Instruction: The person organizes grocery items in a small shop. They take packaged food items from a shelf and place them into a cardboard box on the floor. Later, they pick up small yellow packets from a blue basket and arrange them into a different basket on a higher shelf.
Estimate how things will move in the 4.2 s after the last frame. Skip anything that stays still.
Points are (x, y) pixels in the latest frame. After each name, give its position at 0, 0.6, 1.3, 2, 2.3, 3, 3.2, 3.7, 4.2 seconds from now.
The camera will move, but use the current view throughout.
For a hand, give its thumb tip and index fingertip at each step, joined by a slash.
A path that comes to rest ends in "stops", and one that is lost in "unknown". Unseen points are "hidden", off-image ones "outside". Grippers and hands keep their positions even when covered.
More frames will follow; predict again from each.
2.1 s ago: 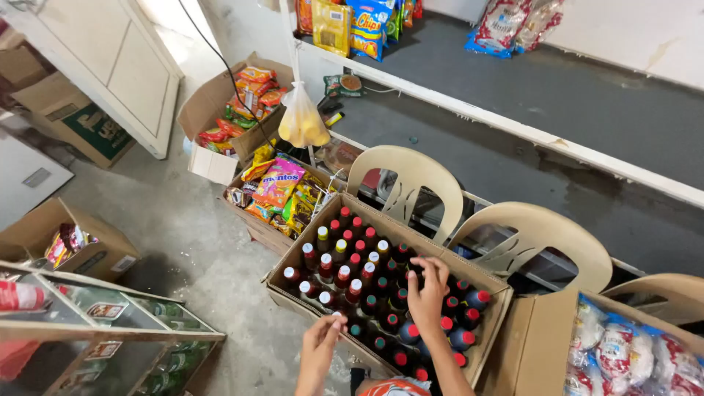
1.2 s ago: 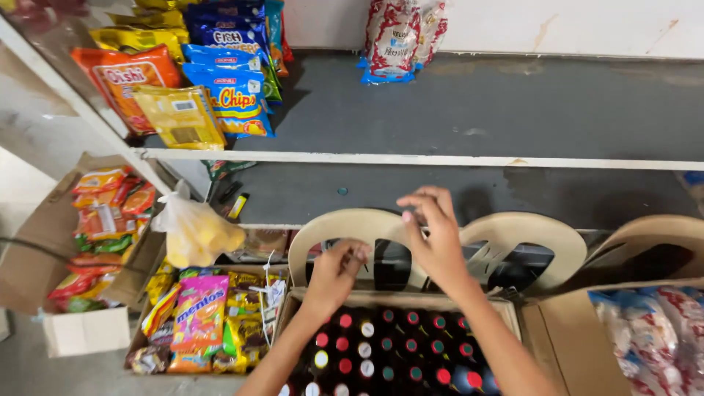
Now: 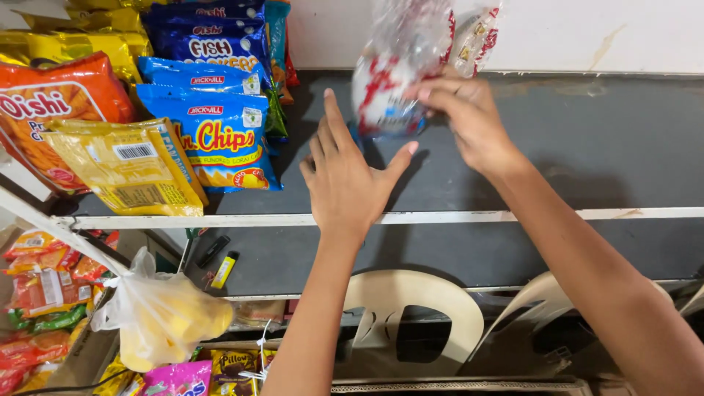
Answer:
vermicelli pack with long clear top: (393, 79) (390, 114) (370, 155) (604, 209) (696, 261) outside outside outside outside
vermicelli pack tied with red string: (440, 44) (428, 29) (556, 161) outside hidden hidden hidden hidden hidden
left hand: (415, 146)/(324, 93) (404, 158)/(344, 117) (421, 192)/(366, 123) unknown
right hand: (426, 95)/(412, 94) (434, 32)/outside (581, 141)/(583, 90) outside unknown

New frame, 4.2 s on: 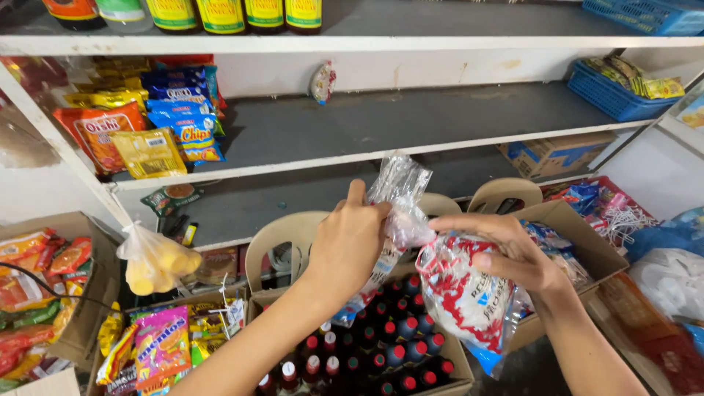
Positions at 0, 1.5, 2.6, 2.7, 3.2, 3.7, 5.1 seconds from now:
vermicelli pack with long clear top: (385, 236) outside outside (694, 179) (680, 221) (684, 245) outside
vermicelli pack tied with red string: (468, 291) (656, 260) (700, 308) (692, 312) outside (696, 279) (636, 224)
left hand: (377, 226)/(382, 219) (637, 250)/(620, 224) (530, 223)/(530, 216) (525, 226)/(525, 222) (521, 242)/(519, 238) (533, 265)/(528, 263) (655, 227)/(631, 197)
right hand: (479, 270)/(437, 228) (650, 256)/(658, 220) outside outside outside outside (629, 217)/(625, 216)

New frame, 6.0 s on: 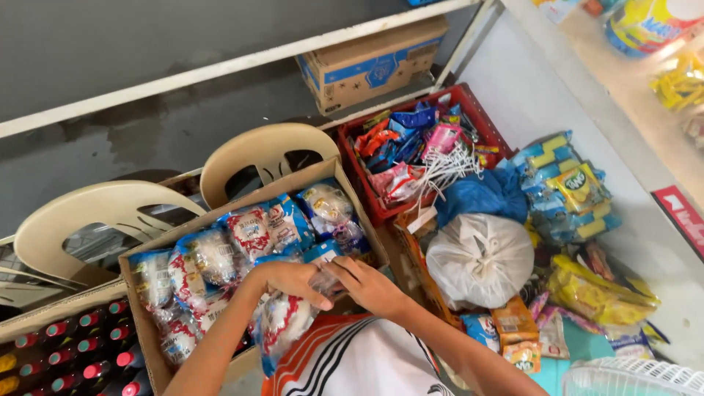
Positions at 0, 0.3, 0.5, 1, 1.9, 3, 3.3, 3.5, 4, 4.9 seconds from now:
vermicelli pack with long clear top: (286, 316) (303, 297) (285, 285) stops
vermicelli pack tied with red string: (328, 271) (341, 263) (346, 256) (333, 220) (305, 207) (328, 263) (309, 266) (307, 249) (308, 243) (300, 215)
left hand: (324, 309)/(315, 305) (328, 285)/(333, 261) (336, 243)/(343, 227) (312, 229)/(307, 233) (323, 243)/(321, 215) (308, 263)/(328, 275) (287, 260)/(312, 263) (294, 256)/(311, 253) (327, 261)/(302, 254) (308, 239)/(302, 217)
right hand: (342, 290)/(323, 266) (338, 266)/(344, 263) (347, 245)/(343, 256) (351, 235)/(356, 228) (350, 236)/(342, 247) (358, 261)/(334, 251) (329, 297)/(314, 284) (336, 271)/(337, 262) (329, 282)/(326, 269) (312, 230)/(310, 236)

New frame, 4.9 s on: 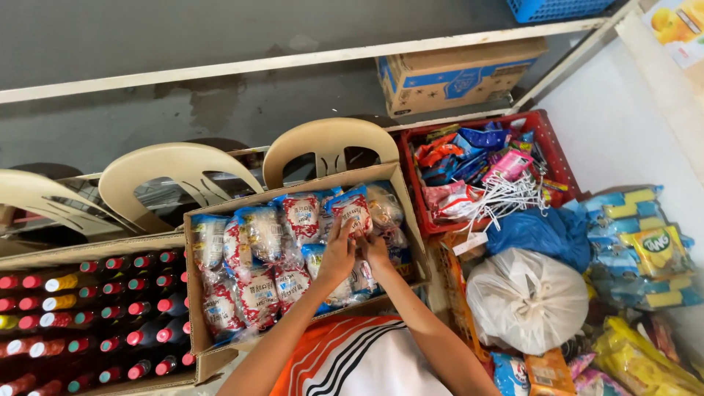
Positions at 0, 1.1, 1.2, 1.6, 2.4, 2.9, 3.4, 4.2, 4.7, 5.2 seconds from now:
vermicelli pack tied with red string: (351, 215) (350, 216) (350, 215) (346, 221) (345, 230) (345, 230) (345, 230) hidden hidden hidden
left hand: (353, 240)/(352, 217) (346, 238)/(359, 212) (346, 236)/(359, 210) (337, 238)/(341, 215) (335, 319)/(318, 290) (245, 350)/(231, 333) outside outside outside outside/(4, 379)
right hand: (357, 231)/(353, 236) (358, 234)/(363, 238) (358, 233)/(364, 238) (362, 250)/(369, 236) (333, 299)/(333, 272) (337, 295)/(341, 276) (209, 367)/(207, 342) (31, 366)/(29, 364) outside outside

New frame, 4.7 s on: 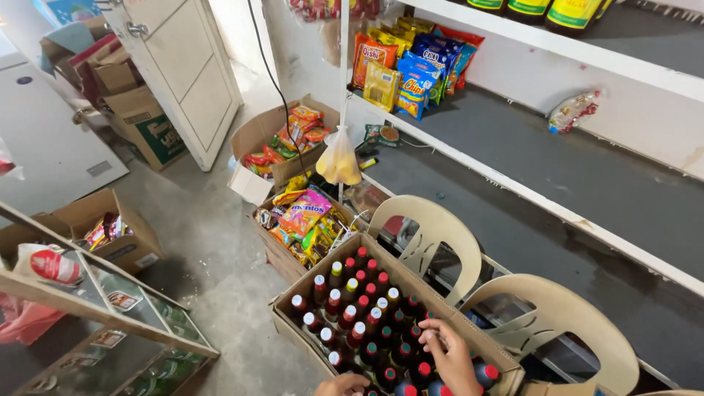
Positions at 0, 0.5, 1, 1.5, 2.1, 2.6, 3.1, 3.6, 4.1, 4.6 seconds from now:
small tied vermicelli pack: (573, 112) (573, 112) (573, 112) (573, 112) (573, 112) (536, 117) (474, 153) (456, 154) (441, 235) (418, 290)
left hand: (360, 387)/(365, 381) (337, 343)/(344, 340) (367, 219)/(377, 218) (444, 115)/(442, 113) (438, 101)/(432, 108) (437, 101)/(430, 110) (448, 119)/(442, 121) (444, 155)/(441, 150) (412, 236)/(424, 209) (368, 292)/(389, 271)
right hand: (430, 334)/(424, 327) (392, 307)/(389, 301) (395, 216)/(396, 210) (444, 166)/(443, 163) (518, 118)/(520, 101) (508, 107)/(512, 105) (462, 132)/(474, 124) (440, 157)/(455, 113) (415, 232)/(452, 187) (385, 286)/(407, 270)

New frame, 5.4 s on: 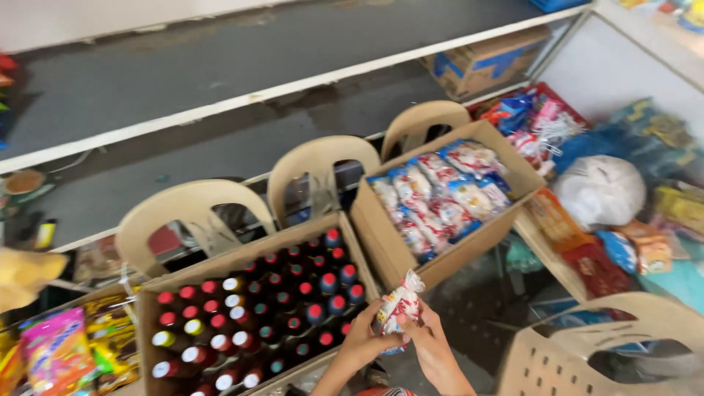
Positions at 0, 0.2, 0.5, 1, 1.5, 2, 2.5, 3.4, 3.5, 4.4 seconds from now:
small tied vermicelli pack: (399, 311) (437, 304) (472, 298) (487, 267) (476, 252) (502, 224) (558, 191) (509, 172) (506, 172) (499, 178)
left hand: (406, 339)/(398, 306) (438, 333)/(432, 301) (468, 327)/(462, 295) (482, 295)/(471, 275) (463, 268)/(459, 255) (490, 218)/(489, 213) (525, 187)/(529, 188) (497, 189)/(486, 192) (492, 189)/(483, 192) (478, 194)/(474, 197)
right hand: (398, 315)/(397, 294) (433, 309)/(430, 285) (465, 303)/(462, 279) (513, 253)/(482, 244) (496, 239)/(485, 234) (506, 221)/(501, 221) (559, 188)/(554, 193) (508, 186)/(502, 187) (502, 189)/(500, 191) (500, 190)/(498, 189)

